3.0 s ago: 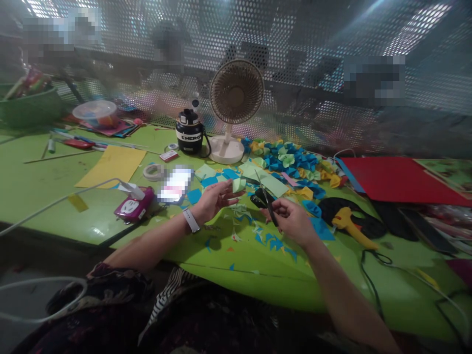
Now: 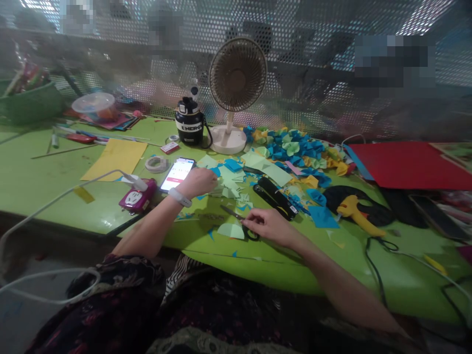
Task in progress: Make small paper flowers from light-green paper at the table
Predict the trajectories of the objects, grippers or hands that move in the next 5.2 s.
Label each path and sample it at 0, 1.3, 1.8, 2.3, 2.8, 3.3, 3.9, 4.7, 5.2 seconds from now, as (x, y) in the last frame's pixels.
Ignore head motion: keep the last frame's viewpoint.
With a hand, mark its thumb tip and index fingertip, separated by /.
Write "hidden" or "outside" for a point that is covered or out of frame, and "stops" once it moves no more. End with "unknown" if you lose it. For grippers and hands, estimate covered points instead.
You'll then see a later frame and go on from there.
left hand: (216, 180)/(211, 187) (252, 203)/(255, 198) (252, 209)/(256, 200) (252, 210)/(256, 201) (253, 211)/(259, 201) (252, 209)/(258, 200) (252, 210)/(257, 192) stops
right hand: (242, 223)/(247, 228) (259, 200)/(260, 203) (257, 201)/(258, 205) (256, 203)/(256, 207) (255, 202)/(255, 207) (256, 201)/(258, 202) (255, 202)/(262, 209) (255, 201)/(260, 209) (252, 202)/(258, 210)

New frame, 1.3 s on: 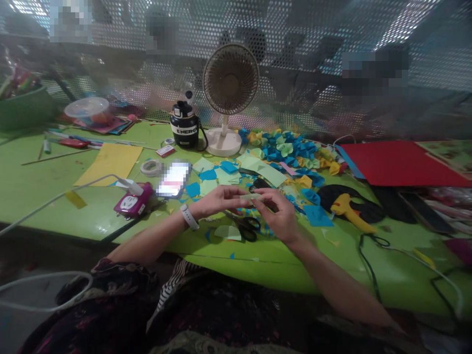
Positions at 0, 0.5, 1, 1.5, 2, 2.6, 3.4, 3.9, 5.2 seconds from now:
left hand: (248, 204)/(251, 199) (248, 210)/(252, 201) (248, 211)/(252, 202) (249, 212)/(255, 202) (248, 210)/(254, 201) (248, 211)/(252, 193) (249, 207)/(249, 193) (249, 208)/(249, 194) (244, 200)/(245, 187)

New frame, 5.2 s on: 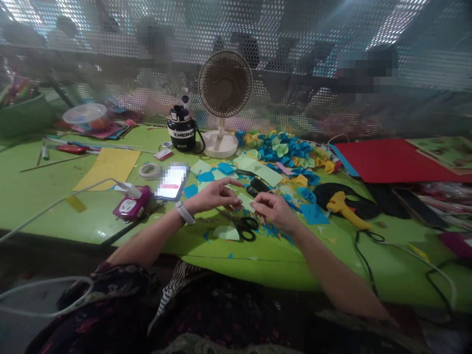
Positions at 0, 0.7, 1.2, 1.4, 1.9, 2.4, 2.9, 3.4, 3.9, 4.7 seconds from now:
small folded light-green paper: (246, 203) (243, 192) (243, 200) (243, 200) (247, 198) (247, 198) (247, 198) (247, 205) (246, 204) (227, 194)
left hand: (240, 200)/(242, 187) (243, 193)/(237, 198) (244, 199)/(239, 202) (246, 201)/(241, 204) (245, 200)/(245, 202) (246, 201)/(248, 203) (247, 202)/(248, 204) (248, 206)/(246, 211) (248, 209)/(245, 215) (235, 181)/(229, 184)
right hand: (250, 204)/(255, 209) (253, 202)/(251, 198) (250, 208)/(243, 206) (249, 206)/(245, 206) (251, 197)/(253, 199) (250, 198)/(252, 200) (250, 198)/(252, 200) (247, 200)/(257, 212) (248, 201)/(256, 212) (247, 227)/(247, 219)

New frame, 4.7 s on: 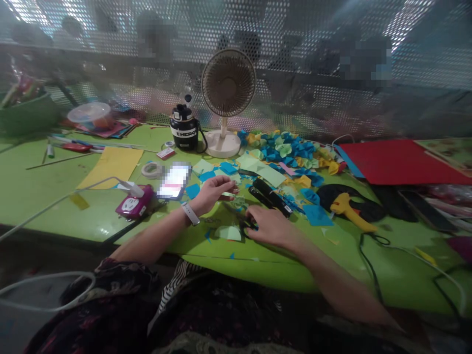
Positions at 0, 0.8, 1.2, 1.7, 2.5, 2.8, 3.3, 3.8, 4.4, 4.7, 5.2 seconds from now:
black-handled scissors: (243, 222) (251, 208) (252, 202) (256, 202) stops
small folded light-green paper: (229, 194) (229, 192) (234, 189) (239, 189) (241, 191) (241, 190) (240, 190) (240, 189) stops
right hand: (249, 227)/(249, 220) (264, 222)/(264, 218) (259, 213)/(262, 207) (246, 206)/(257, 205) (245, 208)/(256, 208) (245, 205)/(258, 207) stops

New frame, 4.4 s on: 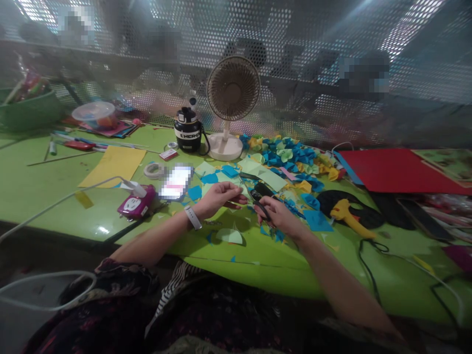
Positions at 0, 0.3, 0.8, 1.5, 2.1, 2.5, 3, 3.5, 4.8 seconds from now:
black-handled scissors: (260, 206) (261, 206) (262, 206) (263, 205) (252, 206) (251, 211) (247, 217) stops
rounded light-green paper cutout: (230, 236) (230, 236) (230, 236) (230, 236) (230, 236) (230, 236) (230, 236) (228, 238) (246, 211)
small folded light-green paper: (243, 191) (243, 190) (241, 189) (239, 187) (235, 185) (234, 187) (247, 200) hidden hidden
left hand: (244, 188)/(238, 193) (243, 187)/(237, 191) (241, 185)/(237, 190) (239, 184)/(235, 188) (235, 182)/(237, 181) (240, 192)/(235, 167) (247, 206)/(253, 179) (237, 192)/(240, 184) (243, 210)/(248, 203)
right hand: (250, 208)/(260, 211) (249, 208)/(262, 212) (250, 208)/(262, 213) (252, 206)/(264, 212) (249, 213)/(260, 215) (254, 217)/(256, 216) (248, 206)/(252, 212) (233, 239)/(236, 242) (250, 215)/(257, 218)

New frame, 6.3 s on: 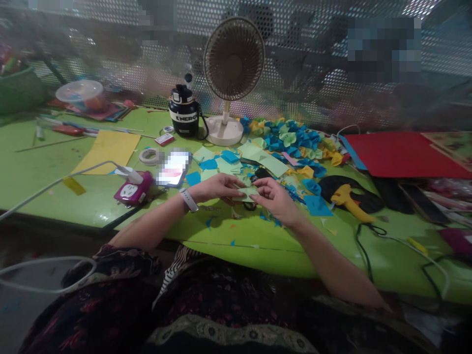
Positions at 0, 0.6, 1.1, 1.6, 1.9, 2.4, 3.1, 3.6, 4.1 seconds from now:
rounded light-green paper cutout: (249, 195) (249, 194) (248, 191) (246, 186) (236, 176) (241, 185) (245, 197) hidden hidden
black stapler: (265, 177) (265, 177) (265, 177) (265, 177) (265, 177) (268, 180) (260, 212) (267, 212) (259, 209)
left hand: (245, 196)/(248, 192) (247, 196)/(241, 199) (247, 194)/(241, 195) (242, 187)/(237, 188) (234, 173)/(229, 175) (239, 187)/(232, 187) (244, 197)/(238, 198) (248, 209)/(242, 206) (249, 210)/(241, 203)
right hand: (250, 196)/(254, 187) (250, 195)/(254, 186) (250, 193)/(253, 186) (253, 190)/(255, 185) (249, 205)/(250, 202) (261, 182)/(264, 175) (264, 213)/(257, 201) (259, 206)/(258, 193) (236, 178)/(240, 171)

